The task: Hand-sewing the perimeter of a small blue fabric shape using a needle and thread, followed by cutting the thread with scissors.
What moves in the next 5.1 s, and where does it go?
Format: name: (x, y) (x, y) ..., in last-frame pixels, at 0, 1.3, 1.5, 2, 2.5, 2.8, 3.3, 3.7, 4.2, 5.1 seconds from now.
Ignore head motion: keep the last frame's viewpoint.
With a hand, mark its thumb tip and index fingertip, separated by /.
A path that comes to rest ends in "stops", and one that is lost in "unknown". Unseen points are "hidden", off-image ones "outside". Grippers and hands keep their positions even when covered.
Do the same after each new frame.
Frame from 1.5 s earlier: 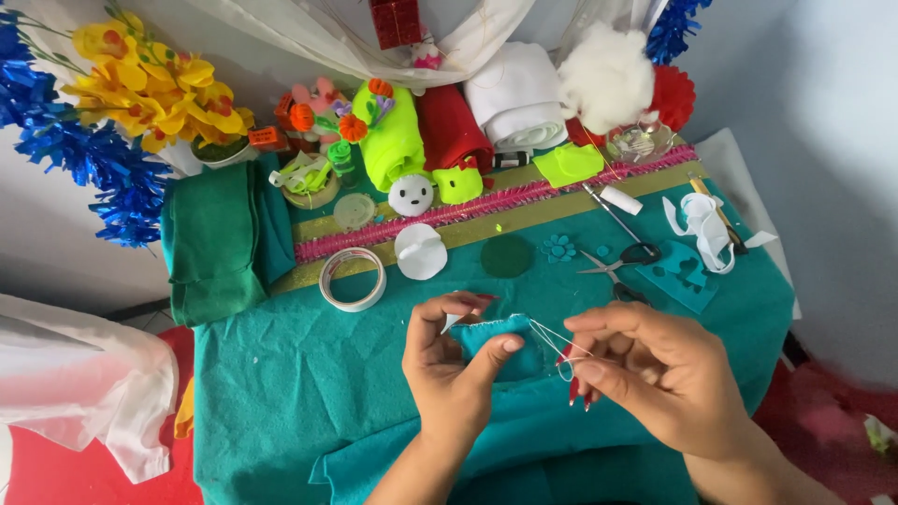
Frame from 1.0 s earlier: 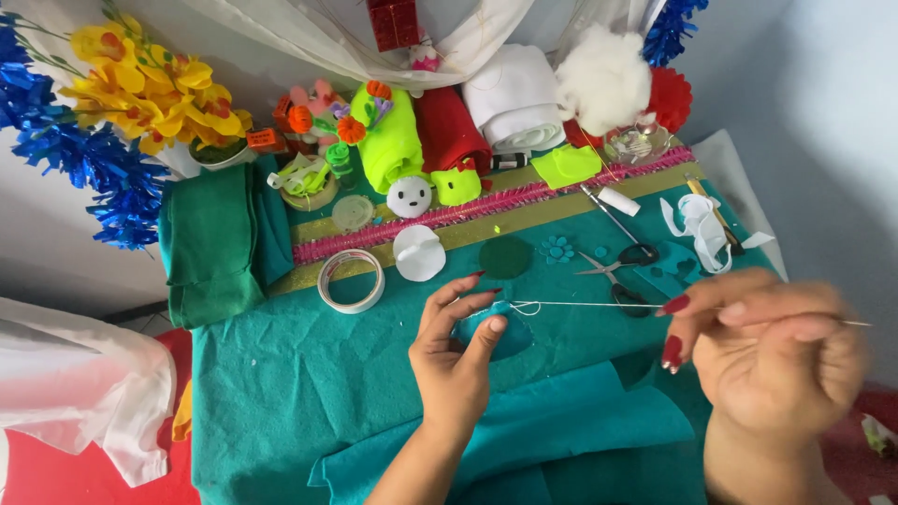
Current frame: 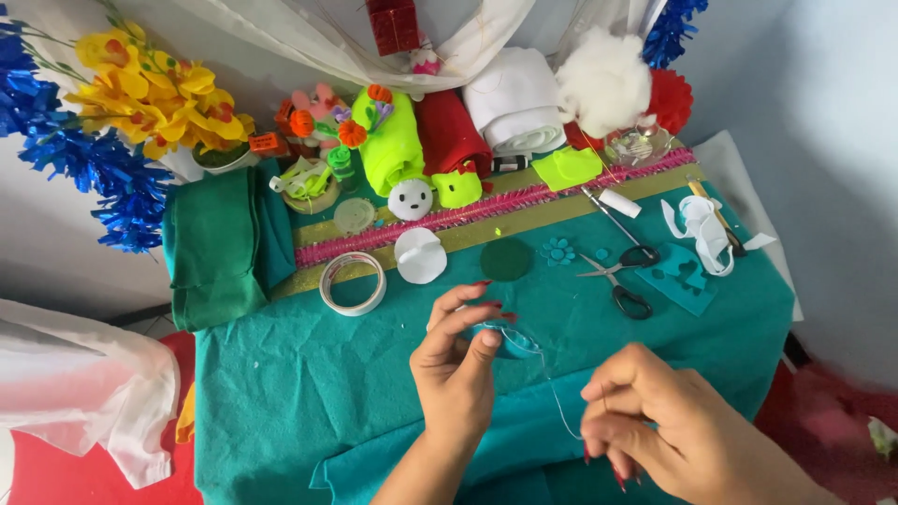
small blue stuffed felt shape: (508, 339) (529, 361) (534, 360) (543, 362) (527, 355) (538, 372) (537, 378) (534, 379) (533, 376) (527, 359)
needle with white thread: (600, 403) (540, 364) (539, 365) (540, 371) (521, 370) (535, 372) (602, 324) (562, 329) (547, 338) (609, 323)
left hand: (493, 330)/(492, 318) (525, 360)/(520, 360) (523, 360)/(521, 363) (521, 369)/(520, 376) (499, 360)/(501, 365) (512, 366)/(521, 368) (526, 357)/(524, 359) (524, 351)/(522, 345) (528, 348)/(525, 343) (511, 333)/(519, 326)
right hand: (595, 420)/(594, 400) (541, 377)/(555, 400) (543, 375)/(550, 397) (543, 382)/(545, 394) (537, 385)/(530, 381) (579, 350)/(562, 331) (622, 312)/(607, 312) (594, 338)/(571, 332) (581, 345)/(560, 339) (633, 331)/(620, 330)

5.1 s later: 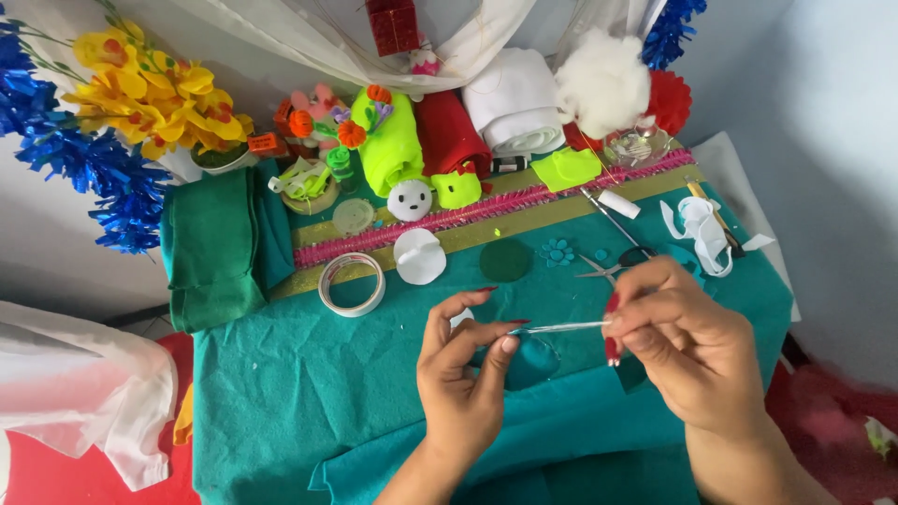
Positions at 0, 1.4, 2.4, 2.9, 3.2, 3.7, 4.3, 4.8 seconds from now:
small blue stuffed felt shape: (525, 359) (520, 360) (497, 375) (487, 366) (484, 367) (483, 359) (496, 361) (502, 362)
needle with white thread: (606, 323) hidden (777, 274) (617, 360) hidden hidden hidden hidden
black-handled scissors: (612, 272) (612, 272) (612, 272) (612, 272) (612, 272) (614, 285) (567, 365) (561, 386)
left hand: (509, 333)/(517, 326) (515, 345)/(524, 353) (497, 377)/(493, 365) (476, 363)/(478, 339) (481, 362)/(481, 344) (481, 362)/(481, 335) (500, 375)/(479, 349) (508, 380)/(485, 354)

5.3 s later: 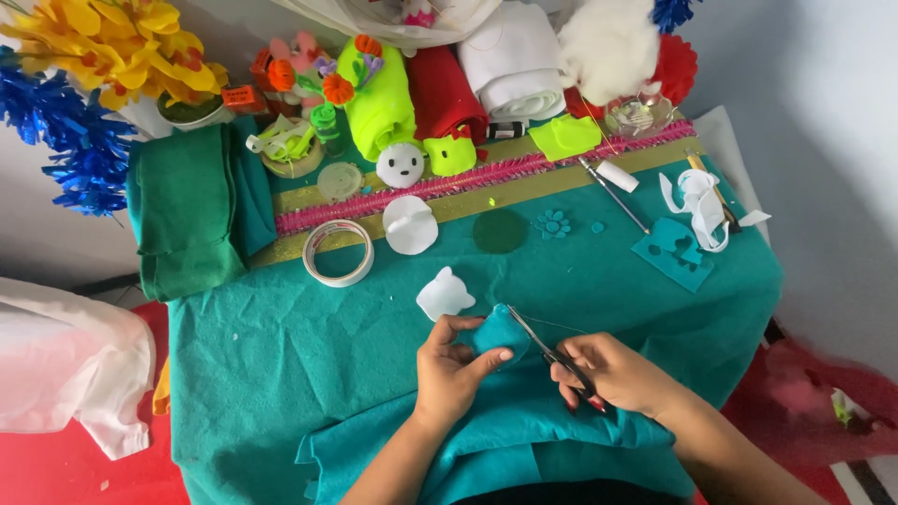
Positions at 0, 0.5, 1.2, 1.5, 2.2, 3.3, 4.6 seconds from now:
small blue stuffed felt shape: (500, 337) (501, 336) (491, 329) (485, 328) (488, 321) (495, 336) (493, 320)
black-handled scissors: (554, 356) (555, 357) (556, 349) (558, 329) (604, 270) (595, 263) (595, 263)
small teal felt flower: (553, 223) (553, 223) (553, 223) (553, 223) (553, 223) (553, 223) (527, 284)
left hand: (508, 355)/(480, 334) (509, 352)/(485, 330) (504, 346)/(482, 313) (501, 343)/(460, 296) (469, 321)/(477, 308) (494, 348)/(494, 318) (484, 329)/(473, 290)
right hand: (548, 370)/(577, 377) (546, 370)/(571, 384) (551, 363)/(568, 375) (561, 356)/(562, 354) (626, 264)/(639, 264) (590, 225)/(587, 228) (536, 274)/(531, 264)

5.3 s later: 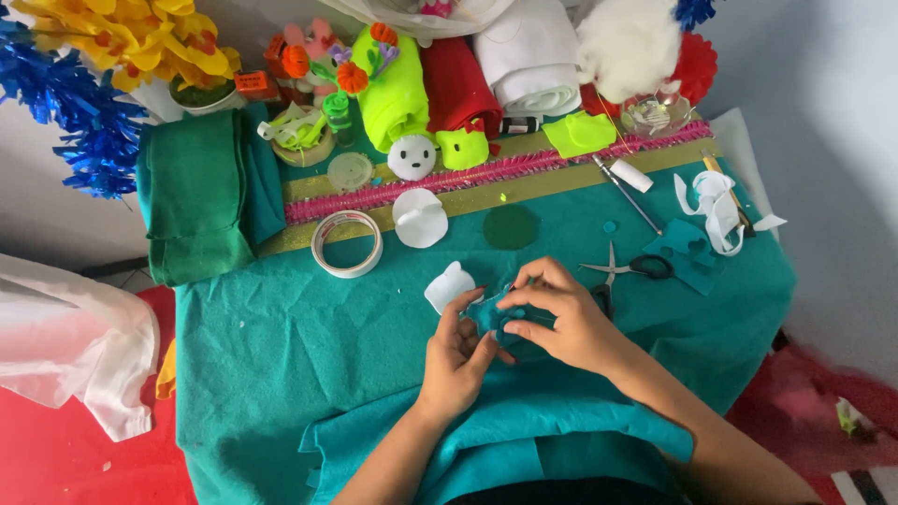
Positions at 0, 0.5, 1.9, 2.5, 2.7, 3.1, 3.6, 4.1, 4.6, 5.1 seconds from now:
small blue stuffed felt shape: (497, 320) (518, 335) (512, 271) stops
small teal felt flower: (502, 311) (560, 226) stops
dark blue pencil: (627, 195) (627, 195) (628, 194) (839, 228) (779, 231) (825, 273) (621, 469) (673, 413) (626, 371) (602, 338)
long white felt scrap: (718, 209) (718, 209) (718, 209) (718, 209) (719, 209) (761, 198) (522, 322) (482, 327) (429, 338) (425, 331)
left hand: (495, 333)/(485, 292) (505, 341)/(501, 328) (498, 336)/(496, 369) (496, 337)/(493, 318) (497, 337)/(497, 327) (501, 339)/(505, 340) (448, 346)/(512, 306) (426, 336)/(387, 308) (330, 361)/(316, 330) (491, 375)/(485, 335)
right hand: (509, 327)/(502, 303) (572, 230)/(579, 205) (641, 213)/(652, 203) (795, 196)/(808, 197) (743, 221)/(754, 223) (793, 208)/(797, 207) (551, 416)/(534, 417) (594, 343)/(590, 332) (569, 345)/(549, 318) (549, 320)/(528, 320)

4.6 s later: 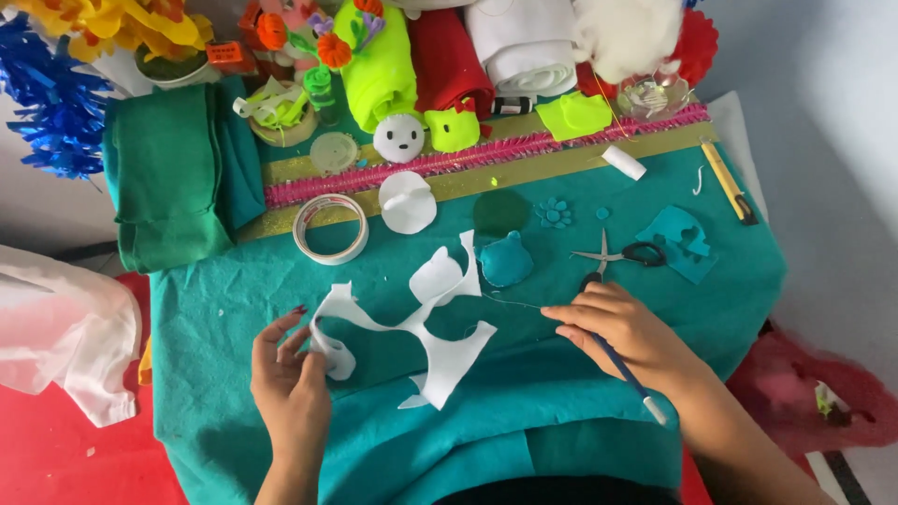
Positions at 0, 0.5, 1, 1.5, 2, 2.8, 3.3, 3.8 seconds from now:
dark blue pencil: (622, 368) (597, 333) (543, 378) (595, 330) (513, 328) (610, 263) (561, 297) (561, 314)
long white felt scrap: (418, 330) (415, 322) (421, 338) (440, 372) (421, 375) (405, 359) (394, 332) (437, 359)
white bear-head felt cutout: (436, 276) (436, 276) (436, 276) (391, 335) (394, 330) (355, 272) stops
left hand: (315, 354)/(299, 322) (482, 368)/(476, 327) (459, 348)/(473, 356) (421, 415)/(392, 359) (410, 333)/(364, 318) (504, 348)/(511, 332) (432, 352)/(450, 350) (426, 377)/(448, 317)
right hand: (562, 337)/(542, 310) (542, 312)/(521, 311) (498, 368)/(496, 361) (537, 328)/(532, 327) (514, 340)/(503, 334) (603, 263)/(559, 280) (537, 293)/(511, 293) (507, 319)/(523, 284)

